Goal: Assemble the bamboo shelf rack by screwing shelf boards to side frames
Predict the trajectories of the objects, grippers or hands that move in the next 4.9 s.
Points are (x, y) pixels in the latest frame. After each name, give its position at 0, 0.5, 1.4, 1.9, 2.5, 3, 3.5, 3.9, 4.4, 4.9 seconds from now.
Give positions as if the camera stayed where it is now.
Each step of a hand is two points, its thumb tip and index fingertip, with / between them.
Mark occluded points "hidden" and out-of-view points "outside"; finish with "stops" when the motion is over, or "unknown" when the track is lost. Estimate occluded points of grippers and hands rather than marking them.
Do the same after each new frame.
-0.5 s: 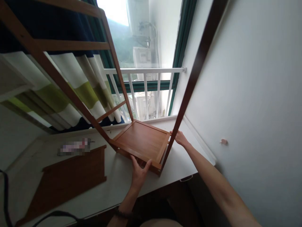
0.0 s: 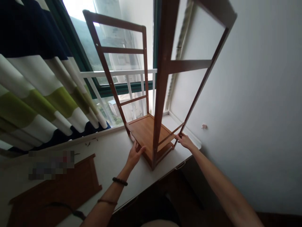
bamboo shelf rack: (150, 131) (143, 134) (144, 136) (146, 131) (141, 131) (144, 131) (154, 123) stops
left hand: (145, 146)/(139, 137) (118, 157)/(130, 151) (122, 165)/(122, 159) (113, 146)/(111, 142) (65, 174)/(59, 173) (64, 173)/(60, 168) (74, 174)/(70, 167) (117, 168)/(115, 160) (123, 161)/(121, 156) (123, 160)/(121, 160)
right hand: (175, 136)/(176, 137) (166, 160)/(163, 157) (154, 141)/(154, 142) unknown

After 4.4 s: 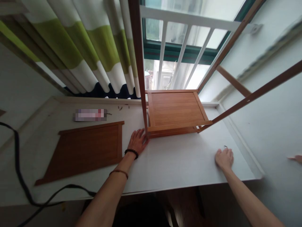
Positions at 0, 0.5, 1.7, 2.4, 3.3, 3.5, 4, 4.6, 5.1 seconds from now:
bamboo shelf rack: (176, 110) (176, 110) (176, 110) (176, 110) (176, 110) (176, 110) (176, 110) (176, 110) (202, 112)
small metal hex key: (226, 147) hidden hidden hidden hidden hidden hidden hidden (184, 142)
small metal screw: hidden hidden hidden hidden (143, 118) (146, 120) (153, 126) (163, 133) (181, 132)
left hand: (148, 141)/(146, 134) (148, 141)/(145, 139) (162, 135)/(164, 125) (135, 113)/(132, 108) (142, 120)/(145, 120) (147, 127)/(149, 126) (148, 126)/(147, 127) (164, 134)/(164, 134) (180, 133)/(181, 130)
right hand: (219, 151)/(226, 149) (205, 148)/(209, 144) (181, 143)/(185, 143) (182, 143)/(184, 140) (182, 142)/(185, 141) (181, 142)/(185, 140) (183, 144)/(187, 139) (188, 134)/(186, 139) (188, 129)/(186, 136)

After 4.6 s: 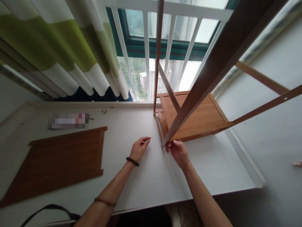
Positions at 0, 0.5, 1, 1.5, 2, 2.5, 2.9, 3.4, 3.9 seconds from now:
bamboo shelf rack: (194, 116) (193, 113) (186, 113) (185, 112) (187, 115) stops
small metal screw: (150, 139) (165, 138) (152, 133) hidden hidden hidden hidden hidden hidden
left hand: (150, 140)/(150, 139) (163, 139)/(165, 135) (149, 132)/(151, 133) (146, 127)/(149, 131) (149, 133)/(152, 138) (139, 135)/(143, 140) (141, 138)/(143, 145) (143, 139)/(145, 142) (144, 140)/(146, 144)
right hand: (174, 140)/(172, 145) (175, 134)/(172, 142) (163, 130)/(160, 143) (181, 125)/(179, 137) (172, 144)/(176, 141) (170, 145)/(173, 141) (171, 147)/(173, 141) (173, 150)/(172, 144) (171, 147)/(173, 142)

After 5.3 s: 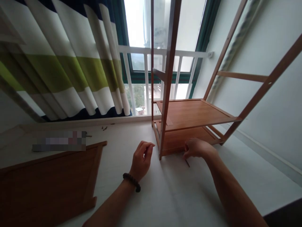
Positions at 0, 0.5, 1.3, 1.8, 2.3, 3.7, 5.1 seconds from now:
small metal hex key: (187, 162) (185, 149) (179, 116) (174, 121) stops
small metal screw: (154, 146) (154, 124) (158, 130) (160, 132) stops
left hand: (151, 148)/(155, 149) (151, 128)/(154, 126) (156, 134)/(159, 130) (160, 135)/(161, 131) (161, 132)/(158, 128) (161, 133)/(159, 131) (158, 129)/(167, 132)
right hand: (184, 159)/(188, 157) (181, 165)/(179, 163) (180, 126)/(181, 128) (173, 128)/(170, 119) (175, 134)/(169, 122) (178, 131)/(174, 132) (179, 129)/(169, 127)

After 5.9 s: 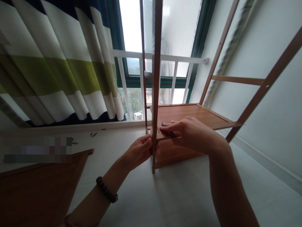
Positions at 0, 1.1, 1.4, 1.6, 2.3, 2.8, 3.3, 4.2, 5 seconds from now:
bamboo shelf rack: (191, 116) (197, 119) (200, 119) (200, 119) (195, 118) (193, 118) stops
left hand: (153, 140)/(158, 142) (153, 143)/(153, 138) (153, 142)/(151, 140) (152, 142)/(151, 139) (152, 144)/(152, 145) (146, 135)/(151, 141) (149, 141)/(152, 140) (149, 147)/(153, 148) (151, 146)/(156, 146)
right hand: (173, 138)/(161, 135) (169, 139)/(164, 138) (170, 138)/(166, 139) (172, 138)/(166, 139) (173, 138)/(170, 142) (170, 140)/(165, 139) (169, 141)/(155, 140) (168, 141)/(157, 139) (160, 145)/(156, 145)

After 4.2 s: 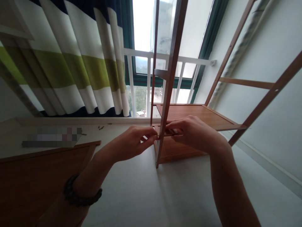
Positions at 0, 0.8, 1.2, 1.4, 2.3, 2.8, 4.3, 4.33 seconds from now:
bamboo shelf rack: (197, 116) (199, 117) (201, 117) (202, 117) stops
left hand: (156, 140)/(159, 142) (157, 139)/(162, 140) (158, 139)/(165, 142) (159, 140)/(166, 142) (161, 140)/(165, 140) (161, 137)/(168, 145) stops
right hand: (173, 136)/(163, 134) (166, 138)/(162, 139) (169, 137)/(165, 139) (170, 137)/(166, 139) (171, 138)/(167, 139) (171, 138)/(168, 140) (180, 126)/(177, 129) (180, 126)/(178, 128)

